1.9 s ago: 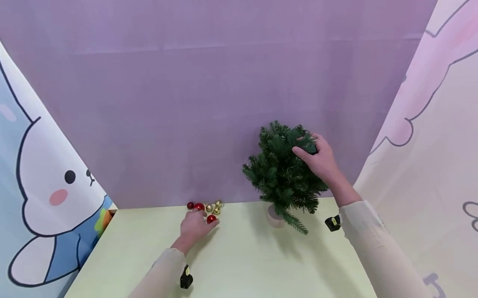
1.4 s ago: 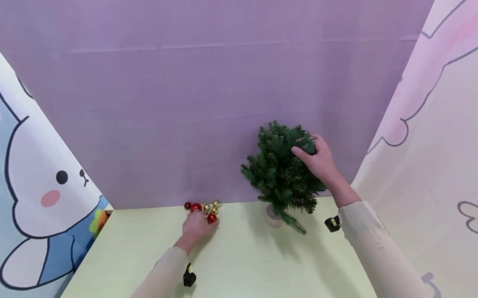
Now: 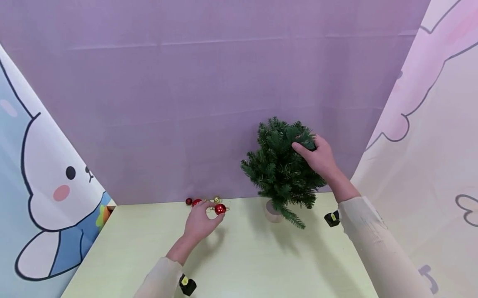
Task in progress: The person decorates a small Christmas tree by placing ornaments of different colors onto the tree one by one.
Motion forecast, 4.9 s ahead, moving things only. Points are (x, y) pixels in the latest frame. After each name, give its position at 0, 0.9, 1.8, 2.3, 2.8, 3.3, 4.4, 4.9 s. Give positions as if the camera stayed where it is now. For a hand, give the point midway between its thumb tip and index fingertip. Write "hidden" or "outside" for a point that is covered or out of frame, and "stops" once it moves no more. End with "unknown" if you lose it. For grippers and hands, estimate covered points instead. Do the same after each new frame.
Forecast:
medium red ball ornament: (220, 209) (237, 208) (242, 199) (244, 197) (241, 196) (244, 198) (254, 205) (251, 199)
left hand: (219, 211) (237, 210) (242, 201) (245, 200) (242, 197) (245, 200) (250, 200) (254, 193)
right hand: (299, 147) (296, 146) (298, 144) (306, 151) (250, 180) (249, 190) (255, 195) (251, 191)

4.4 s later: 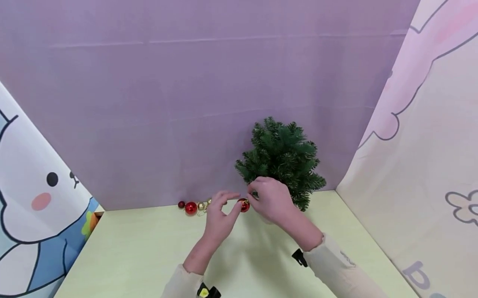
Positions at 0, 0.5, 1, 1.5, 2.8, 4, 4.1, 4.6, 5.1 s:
medium red ball ornament: (243, 205) (241, 199) (244, 196) (247, 199) (247, 193) stops
left hand: (241, 200) (244, 193) (245, 185) (247, 187) (248, 180) stops
right hand: (246, 195) (242, 191) (247, 187) (246, 187) (253, 180) (256, 181) (255, 179) stops

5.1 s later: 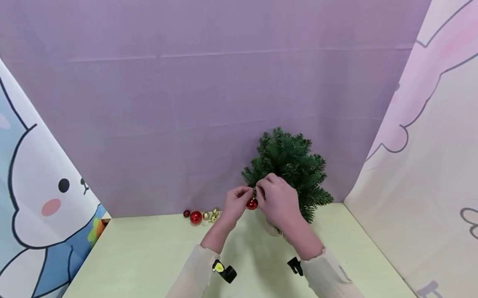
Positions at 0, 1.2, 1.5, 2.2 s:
left hand: (252, 190) (247, 197) (241, 209) (224, 233)
right hand: (255, 188) (308, 140) (309, 135) (300, 150)

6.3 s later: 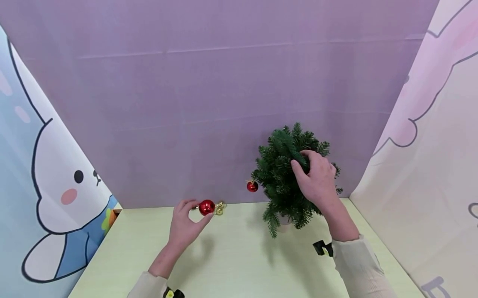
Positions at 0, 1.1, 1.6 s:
large red ball ornament: (207, 208) (229, 185) (238, 179)
left hand: (206, 210) (228, 188) (238, 181)

